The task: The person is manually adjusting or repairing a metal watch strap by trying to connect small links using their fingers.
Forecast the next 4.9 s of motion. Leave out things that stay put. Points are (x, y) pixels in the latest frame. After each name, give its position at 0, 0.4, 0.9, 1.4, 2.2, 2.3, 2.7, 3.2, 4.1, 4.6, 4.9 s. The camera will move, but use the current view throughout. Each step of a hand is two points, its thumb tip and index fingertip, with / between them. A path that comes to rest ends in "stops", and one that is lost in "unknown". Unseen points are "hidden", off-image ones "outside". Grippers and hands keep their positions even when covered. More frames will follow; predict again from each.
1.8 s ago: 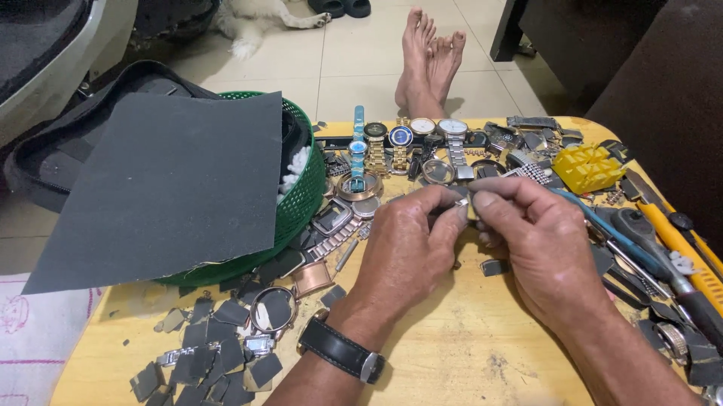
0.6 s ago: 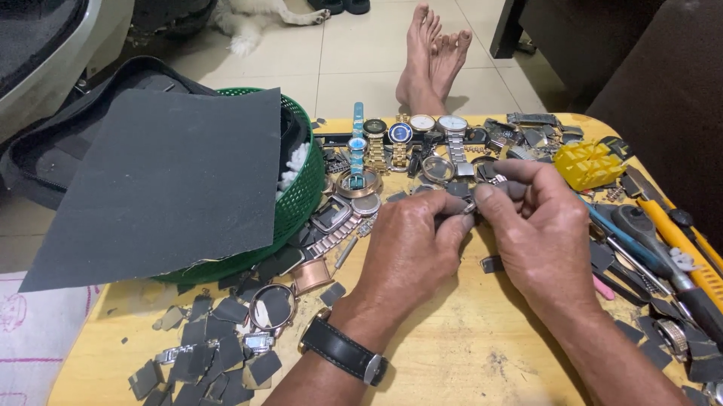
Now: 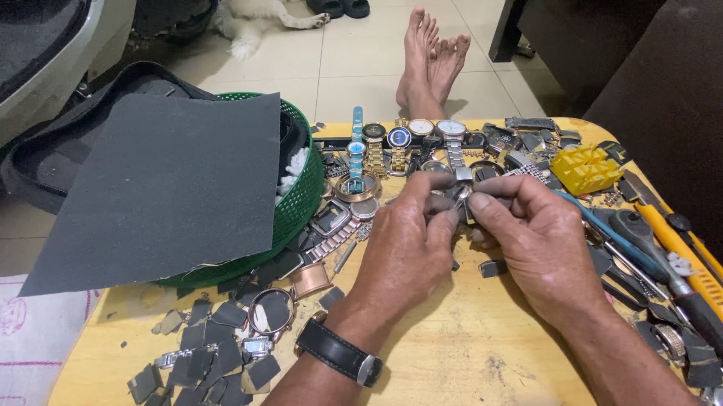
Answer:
small dark sandpaper piece: (469, 210) (482, 205) (472, 207) (466, 215) (471, 210) (470, 209) (467, 204) (461, 197) (469, 208) (475, 201) (482, 197)
left hand: (448, 219)/(453, 179) (451, 217)/(452, 185) (456, 223)/(456, 186) (446, 214)/(445, 177) (449, 217)/(448, 178) (450, 219)/(449, 181) (453, 222)/(453, 184) (455, 218)/(455, 180) (452, 215)/(451, 186) (457, 218)/(454, 189) (469, 207)/(470, 206)
right hand: (479, 208)/(477, 198) (496, 199)/(494, 184) (478, 200)/(484, 189) (475, 209)/(477, 196) (477, 207)/(481, 198) (477, 203)/(481, 191) (472, 201)/(467, 189) (470, 195)/(464, 208) (478, 206)/(472, 192) (485, 196)/(486, 180) (493, 196)/(490, 171)

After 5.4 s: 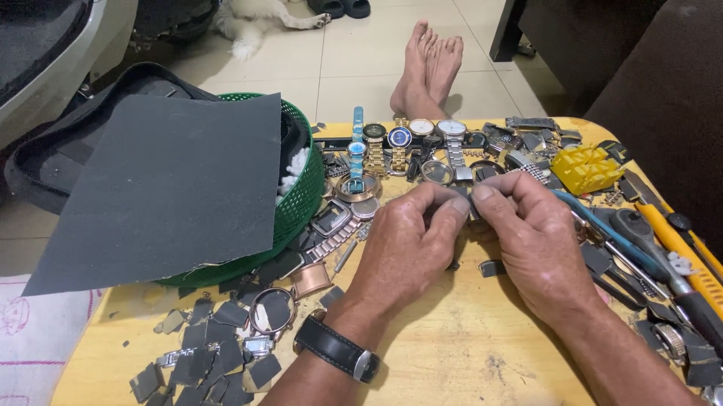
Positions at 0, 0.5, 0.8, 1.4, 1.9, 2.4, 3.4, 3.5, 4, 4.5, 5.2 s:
silver metal watch case: (463, 202) (436, 195) (442, 201) (436, 201) (440, 202) (438, 201) (441, 187) (448, 191) (461, 207) stops
small dark sandpaper piece: (472, 201) (478, 208) (475, 210) (454, 192) (454, 200) (455, 201) (477, 198) (480, 197) (469, 200) (467, 202) (473, 200)
left hand: (459, 207)/(468, 218) (454, 198)/(449, 193) (457, 205)/(463, 200) (434, 193)/(439, 196) (441, 197)/(447, 202) (441, 198)/(447, 202) (443, 204)/(449, 188) (450, 205)/(461, 205) (453, 219)/(469, 214) (451, 214)/(462, 206) (454, 218)/(464, 210)
right hand: (480, 197)/(472, 196) (492, 199)/(490, 174) (487, 202)/(497, 172) (469, 202)/(459, 222) (461, 207)/(455, 224) (461, 213)/(457, 223) (493, 195)/(482, 176) (493, 193)/(482, 174) (478, 201)/(478, 183) (478, 202)/(476, 182) (482, 194)/(477, 180)

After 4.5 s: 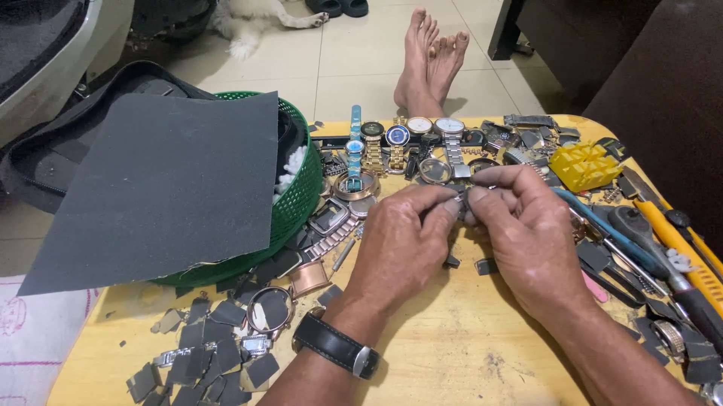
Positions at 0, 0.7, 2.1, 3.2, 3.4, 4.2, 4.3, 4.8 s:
right hand: (477, 200)/(475, 180) (481, 192)/(476, 178) (478, 197)/(480, 174) (480, 189)/(477, 178) (472, 193)/(469, 185) (476, 185)/(469, 180) (473, 190)/(465, 182) (479, 189)/(463, 176)

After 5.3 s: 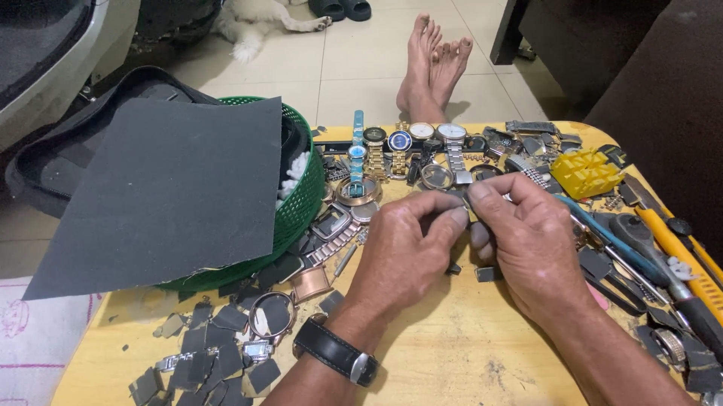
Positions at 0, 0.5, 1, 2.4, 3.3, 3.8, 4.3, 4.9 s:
left hand: (460, 221)/(469, 221) (466, 226)/(472, 229) (455, 219)/(463, 215) (459, 224)/(466, 226) (449, 219)/(461, 215) (446, 217)/(458, 216) (452, 219)/(465, 219) (448, 211)/(462, 213)
right hand: (477, 195)/(471, 196) (479, 189)/(475, 191) (474, 196)/(470, 193) (481, 197)/(486, 176) (471, 203)/(471, 191) (473, 203)/(471, 196) (475, 199)/(476, 188) (470, 206)/(472, 194)

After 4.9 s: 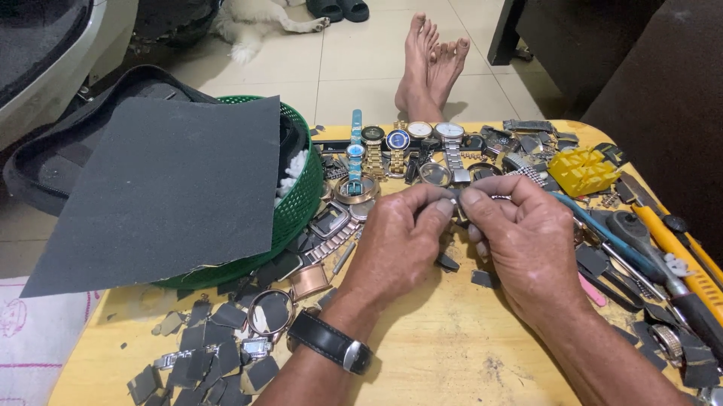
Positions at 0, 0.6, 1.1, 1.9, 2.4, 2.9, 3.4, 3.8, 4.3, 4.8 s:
silver metal watch case: (451, 203) (465, 208) (464, 207) (452, 203) (458, 204) (454, 203) (462, 204) (459, 203) (452, 196) (455, 198)
small dark sandpaper piece: (460, 203) (473, 191) (479, 185) (461, 199) (469, 191) (463, 196) (470, 188) (467, 192) (465, 195) (468, 200)
left hand: (446, 208)/(460, 211) (455, 218)/(469, 223) (454, 215)/(467, 219) (449, 214)/(455, 217) (450, 214)/(461, 216) (449, 210)/(461, 215) (453, 213)/(463, 220) (450, 211)/(462, 221) (444, 207)/(455, 213) (445, 209)/(454, 215)
right hand: (469, 204)/(470, 191) (480, 187)/(486, 172) (486, 183)/(487, 176) (474, 198)/(467, 188) (477, 187)/(472, 200) (473, 192)/(474, 204) (477, 181)/(484, 199) (475, 183)/(479, 201) (472, 193)/(473, 170) (479, 194)/(470, 184)

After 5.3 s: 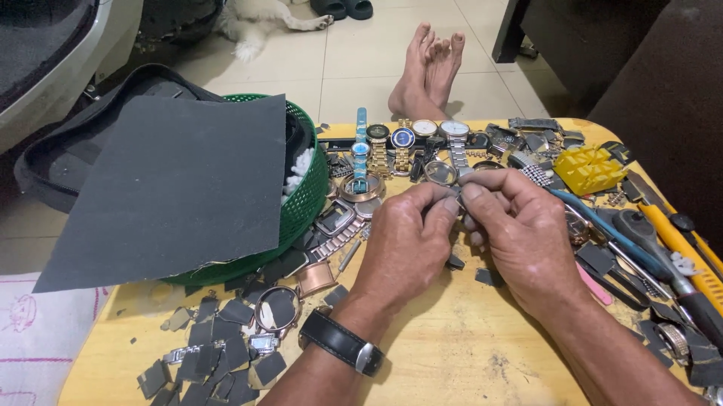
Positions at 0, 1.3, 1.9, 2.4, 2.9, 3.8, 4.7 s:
silver metal watch case: (454, 196) (469, 202) (464, 198) (466, 199) (459, 193) stops
small dark sandpaper piece: (461, 196) (473, 188) (471, 187) (472, 189) (466, 191) (459, 186) (473, 190)
right hand: (469, 197)/(462, 182) (477, 185)/(474, 170) (476, 184)/(472, 168) (478, 184)/(475, 171) (475, 186)/(471, 173) (471, 185)/(453, 172) (489, 181)/(469, 173)

